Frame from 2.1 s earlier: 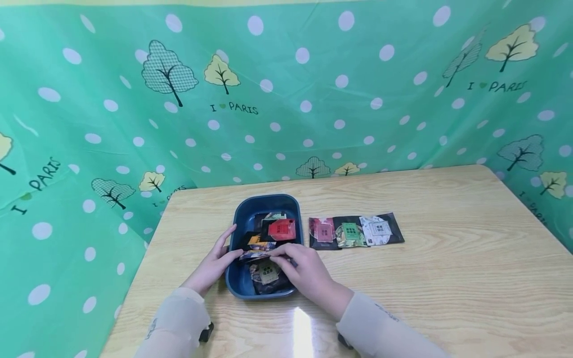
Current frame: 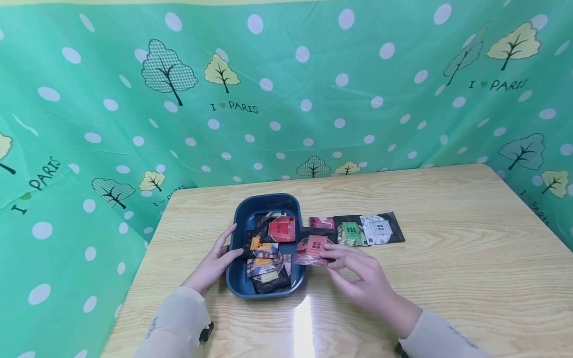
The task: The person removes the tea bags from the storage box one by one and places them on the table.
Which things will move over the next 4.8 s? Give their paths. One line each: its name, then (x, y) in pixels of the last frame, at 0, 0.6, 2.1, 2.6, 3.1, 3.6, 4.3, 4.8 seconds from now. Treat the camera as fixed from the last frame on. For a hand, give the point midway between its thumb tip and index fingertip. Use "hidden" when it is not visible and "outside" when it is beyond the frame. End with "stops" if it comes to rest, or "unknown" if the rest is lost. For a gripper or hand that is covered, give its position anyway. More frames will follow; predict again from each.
pink-labelled tea bag: (316, 247) (334, 251) (325, 260) (325, 262) (325, 263) (325, 262) (321, 266) hidden
right hand: (326, 272) (345, 278) (336, 283) (338, 287) (341, 285) (344, 287) (321, 272) (303, 264)

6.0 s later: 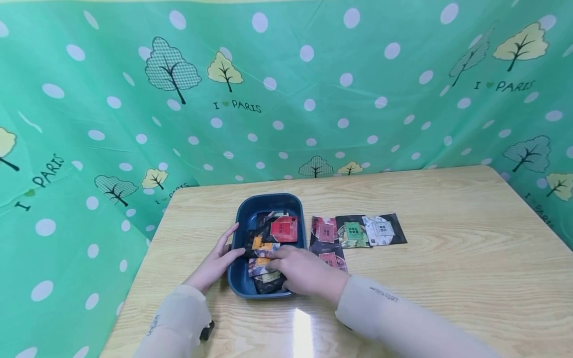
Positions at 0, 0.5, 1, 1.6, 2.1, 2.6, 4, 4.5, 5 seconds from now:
pale yellow-labelled tea bag: (269, 279) (266, 280) (264, 276) (261, 272) (259, 269) (260, 264) (261, 259) (264, 261) (271, 262)
right hand: (271, 279) (267, 282) (267, 277) (264, 272) (263, 271) (263, 267) (270, 263) (273, 268) (282, 272)

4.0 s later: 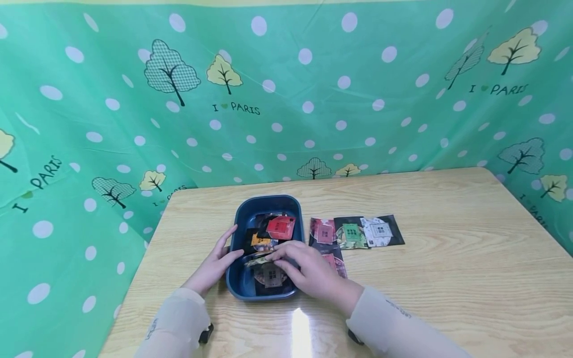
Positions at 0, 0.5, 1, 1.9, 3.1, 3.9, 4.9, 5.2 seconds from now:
pale yellow-labelled tea bag: (261, 261) (263, 263) (270, 263) (298, 254) (326, 250) (351, 248) (357, 259) (357, 261)
right hand: (269, 264) (272, 269) (281, 273) (305, 277) (332, 276) (355, 272) (362, 281) (362, 283)

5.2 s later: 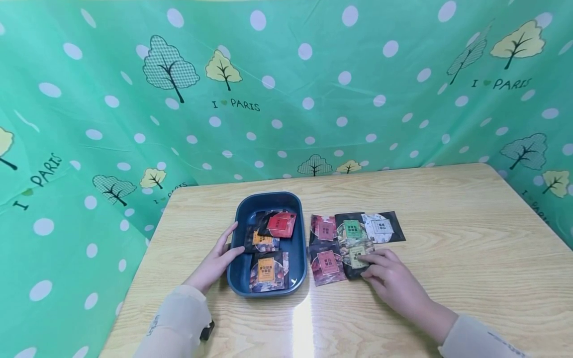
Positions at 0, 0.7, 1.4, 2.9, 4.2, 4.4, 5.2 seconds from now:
right hand: (363, 280) (362, 284) (362, 285) (337, 269) (283, 270) (279, 271) (269, 272)

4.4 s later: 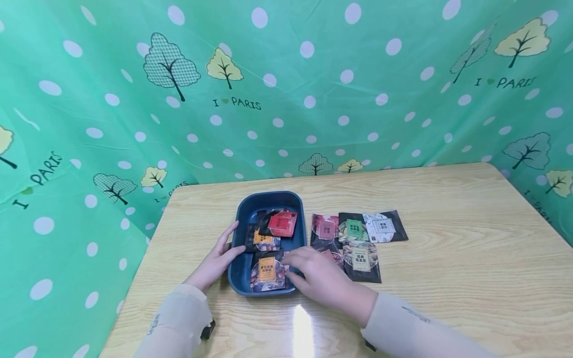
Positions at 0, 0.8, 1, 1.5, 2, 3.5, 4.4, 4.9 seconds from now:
orange-labelled tea bag: (268, 270) (268, 270) (268, 270) (266, 270) (266, 269) (264, 265) (263, 260) (260, 260)
right hand: (280, 271) (270, 272) (268, 272) (265, 274) (264, 275) (261, 272) (258, 269) (259, 266)

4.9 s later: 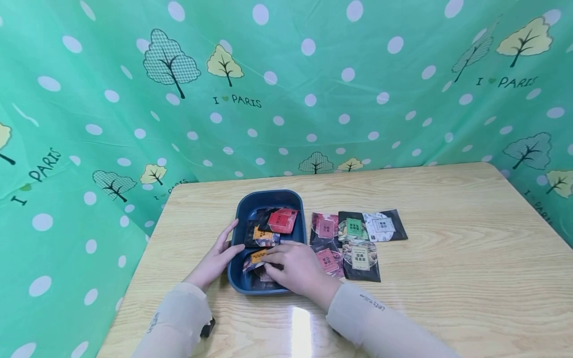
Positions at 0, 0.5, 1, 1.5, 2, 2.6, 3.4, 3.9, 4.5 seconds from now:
orange-labelled tea bag: (260, 259) (258, 259) (267, 258) (292, 245) (318, 234) (353, 232) (394, 239) (400, 249) (399, 261)
right hand: (258, 264) (260, 265) (272, 265) (299, 255) (325, 244) (360, 245) (405, 256) (412, 267) (411, 277)

